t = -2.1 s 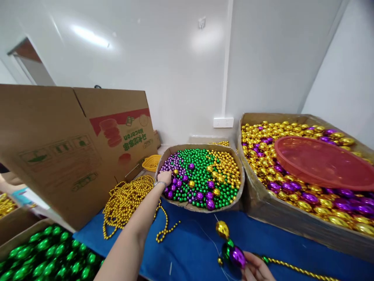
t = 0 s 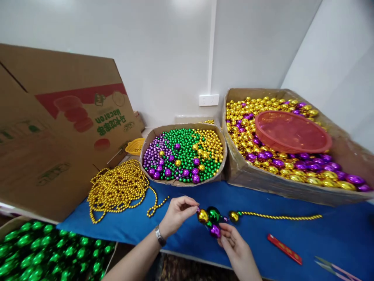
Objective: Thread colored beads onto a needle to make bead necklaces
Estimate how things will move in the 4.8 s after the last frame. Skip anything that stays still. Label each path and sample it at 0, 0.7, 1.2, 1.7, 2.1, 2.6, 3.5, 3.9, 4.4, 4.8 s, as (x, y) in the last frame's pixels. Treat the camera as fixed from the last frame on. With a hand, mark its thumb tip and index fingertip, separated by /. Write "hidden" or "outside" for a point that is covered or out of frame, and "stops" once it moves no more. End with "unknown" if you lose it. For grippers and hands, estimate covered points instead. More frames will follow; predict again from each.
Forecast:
beaded necklace strand: (233, 217) (218, 223) (228, 205) (228, 197) stops
long threading needle: (202, 214) (226, 189) (260, 196) (303, 204) (263, 198) (242, 201) (194, 228) (199, 227) (206, 233) (207, 233)
large green oval bead: hidden hidden hidden hidden hidden hidden (169, 210) (173, 216) (190, 223) (193, 224)
left hand: (198, 208)/(198, 206) (215, 214)/(215, 190) (208, 217)/(213, 218) (127, 215)/(126, 212) (105, 244)/(101, 242) (122, 252)/(125, 236) (162, 209)/(170, 198) (166, 209)/(176, 204) (190, 223)/(193, 209) (193, 226)/(196, 209)
right hand: (221, 233)/(219, 226) (226, 208)/(220, 213) unknown

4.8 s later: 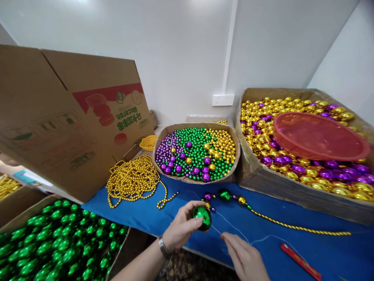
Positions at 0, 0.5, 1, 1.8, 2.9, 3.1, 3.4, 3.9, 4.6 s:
long threading needle: (216, 229) (216, 228) (219, 229) (220, 232) hidden hidden hidden (232, 199) (221, 203)
large green oval bead: (202, 218) (203, 217) (206, 216) (208, 216) hidden hidden hidden (240, 212) (230, 215)
small gold bead: hidden hidden hidden hidden hidden hidden hidden (220, 169) (219, 196)
left hand: (203, 219)/(205, 205) (204, 216)/(207, 204) (206, 216)/(209, 204) (207, 215)/(210, 203) (221, 159)/(219, 159) (211, 158)/(209, 158) (214, 159)/(216, 160) (220, 167)/(223, 165) (222, 197)/(219, 192)

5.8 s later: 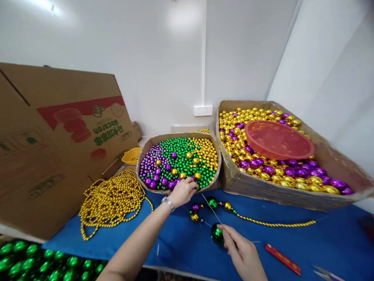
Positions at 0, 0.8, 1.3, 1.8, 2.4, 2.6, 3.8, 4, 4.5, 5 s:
long threading needle: (212, 210) (207, 214) (207, 218) (209, 223) (205, 211) (204, 210) (204, 212) (203, 205) (205, 202) (202, 207)
large green oval bead: (217, 234) (237, 232) stops
medium purple bead: (192, 180) (192, 197) (189, 195) (194, 206) (216, 224) (216, 224) (214, 225) (216, 222) (218, 221) (214, 225)
small green bead: hidden hidden hidden hidden hidden hidden (193, 199) (209, 212) (212, 211) (208, 215)
medium gold bead: hidden hidden hidden (190, 184) (190, 184) (190, 184) (190, 184) (191, 182) (193, 177) (192, 194)
left hand: (197, 189)/(199, 189) (192, 196)/(193, 190) (187, 192)/(190, 187) (198, 209)/(197, 198) (195, 204)/(196, 195) (184, 190)/(186, 190) (193, 198)/(196, 197) (198, 188)/(200, 186) (190, 175)/(193, 171) (190, 193)/(192, 187)
right hand: (224, 234)/(217, 226) (223, 238)/(215, 230) (223, 241)/(215, 233) (221, 240)/(213, 235) (224, 241)/(217, 232) (224, 240)/(218, 231) (224, 239)/(217, 232) (225, 237)/(218, 230) (227, 236)/(220, 229) (224, 239)/(216, 231)

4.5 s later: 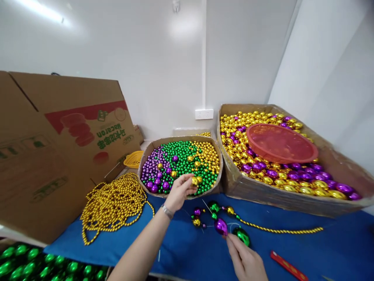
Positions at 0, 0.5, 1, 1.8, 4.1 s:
long threading needle: (207, 207) (204, 212) (205, 219) (208, 224) (192, 210)
medium purple bead: (221, 226) (217, 230) (214, 233) (217, 237) (211, 238)
small green bead: (214, 216) (210, 220) (207, 222) (210, 228) (205, 228)
medium gold bead: (195, 181) (193, 198) (197, 209) (202, 218) (197, 219)
left hand: (192, 179)/(195, 175) (192, 197)/(194, 190) (196, 209)/(197, 200) (203, 220)/(204, 209) (171, 187)/(174, 184)
right hand: (230, 243)/(223, 235) (227, 246)/(219, 237) (225, 247)/(219, 242) (224, 242)/(219, 232) (220, 244)/(214, 233)

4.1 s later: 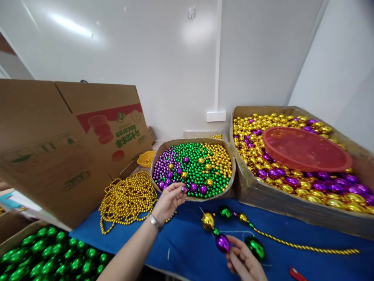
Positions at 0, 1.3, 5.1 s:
long threading needle: (202, 212) (203, 221) (235, 229)
medium purple bead: (223, 243) (226, 248) (182, 226)
small green bead: (216, 232) (217, 237) (193, 228)
medium gold bead: (207, 221) (207, 227) (201, 232)
small purple bead: (183, 189) (198, 215) (208, 238)
left hand: (182, 187)/(185, 185) (202, 217)/(199, 211) unknown
right hand: (232, 249)/(225, 237) (234, 255)/(229, 244) (248, 263)/(236, 250)

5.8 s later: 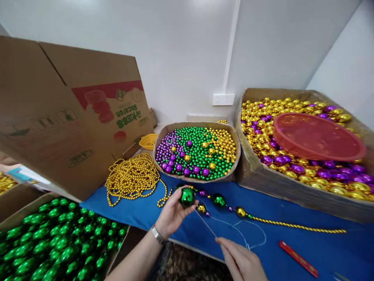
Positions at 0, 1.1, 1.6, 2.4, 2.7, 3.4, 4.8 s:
long threading needle: (206, 224) (207, 203) (211, 201) (218, 196) (218, 195) (228, 215) (222, 196)
large green oval bead: (187, 197) (217, 219) (221, 218) (229, 215) (229, 215) (223, 223) (232, 230)
small gold bead: hidden hidden hidden (213, 182) (212, 184) (219, 215) hidden
left hand: (182, 190)/(188, 187) (205, 201)/(206, 188) (209, 154)/(211, 155) (212, 180)/(213, 181) (212, 182)/(213, 183) (219, 198)/(219, 202) (213, 181)/(212, 172)
right hand: (225, 249)/(214, 239) (225, 237)/(216, 230) unknown

